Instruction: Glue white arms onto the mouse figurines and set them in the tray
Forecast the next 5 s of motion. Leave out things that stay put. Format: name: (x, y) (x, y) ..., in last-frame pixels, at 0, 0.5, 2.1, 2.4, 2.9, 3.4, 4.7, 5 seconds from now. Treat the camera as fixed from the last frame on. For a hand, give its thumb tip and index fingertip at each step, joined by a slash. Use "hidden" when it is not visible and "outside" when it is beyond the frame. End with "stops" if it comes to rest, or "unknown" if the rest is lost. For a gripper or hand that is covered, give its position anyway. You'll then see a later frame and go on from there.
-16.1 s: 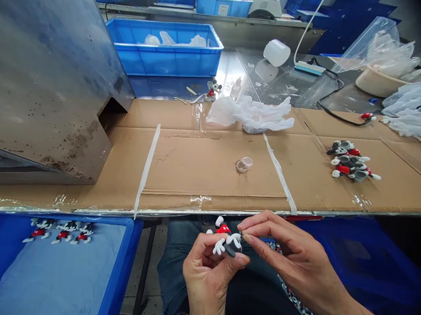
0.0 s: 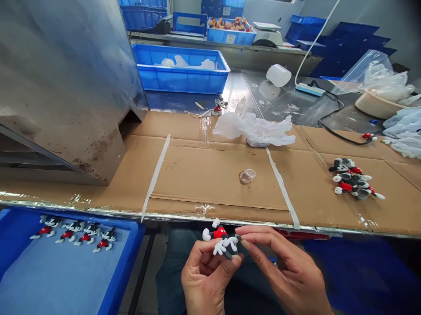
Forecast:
black, red and white mouse figurine: (223, 240) (221, 240) (227, 249) (229, 243) (232, 264) (240, 279) stops
left hand: (243, 253)/(225, 246) (241, 252)/(224, 246) (250, 265)/(229, 258) (237, 242)/(217, 246) (240, 266)/(215, 242) (252, 283)/(227, 261) (254, 286)/(227, 269) (259, 287)/(223, 258)
right hand: (248, 240)/(240, 242) (245, 241)/(239, 244) (247, 245)/(242, 253) (245, 248)/(235, 234) (253, 255)/(245, 253) (247, 257)/(250, 271) (251, 264)/(249, 279) (249, 264)/(250, 282)

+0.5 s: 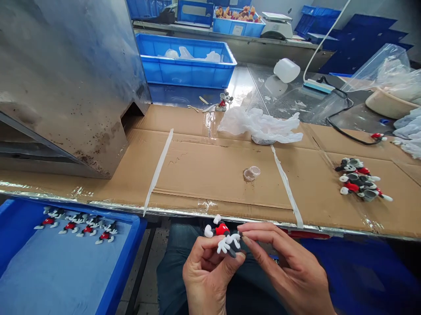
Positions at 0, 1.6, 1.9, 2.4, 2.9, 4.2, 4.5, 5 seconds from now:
black, red and white mouse figurine: (224, 237) (231, 246) (232, 240) (236, 261) (243, 276) (242, 279) (243, 277) (235, 261)
left hand: (246, 250)/(228, 243) (255, 264)/(233, 255) (242, 240)/(220, 242) (244, 263)/(218, 238) (255, 280)/(230, 258) (257, 284)/(230, 265) (262, 285)/(226, 255) (244, 266)/(212, 243)
right hand: (250, 239)/(243, 241) (252, 243)/(247, 250) (249, 245)/(239, 232) (258, 253)/(249, 251) (251, 255)/(254, 269) (254, 262)/(252, 276) (253, 262)/(254, 279) (261, 279)/(261, 265)

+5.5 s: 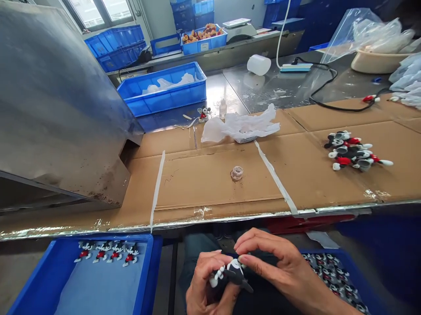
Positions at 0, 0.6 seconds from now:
black, red and white mouse figurine: (231, 273) (223, 267)
left hand: (238, 275)/(225, 265) (234, 270)/(204, 258)
right hand: (237, 251)/(237, 261) (244, 258)/(236, 253)

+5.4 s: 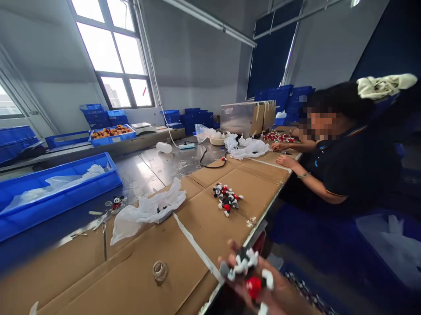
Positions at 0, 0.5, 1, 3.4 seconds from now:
black, red and white mouse figurine: (249, 275) outside outside hidden

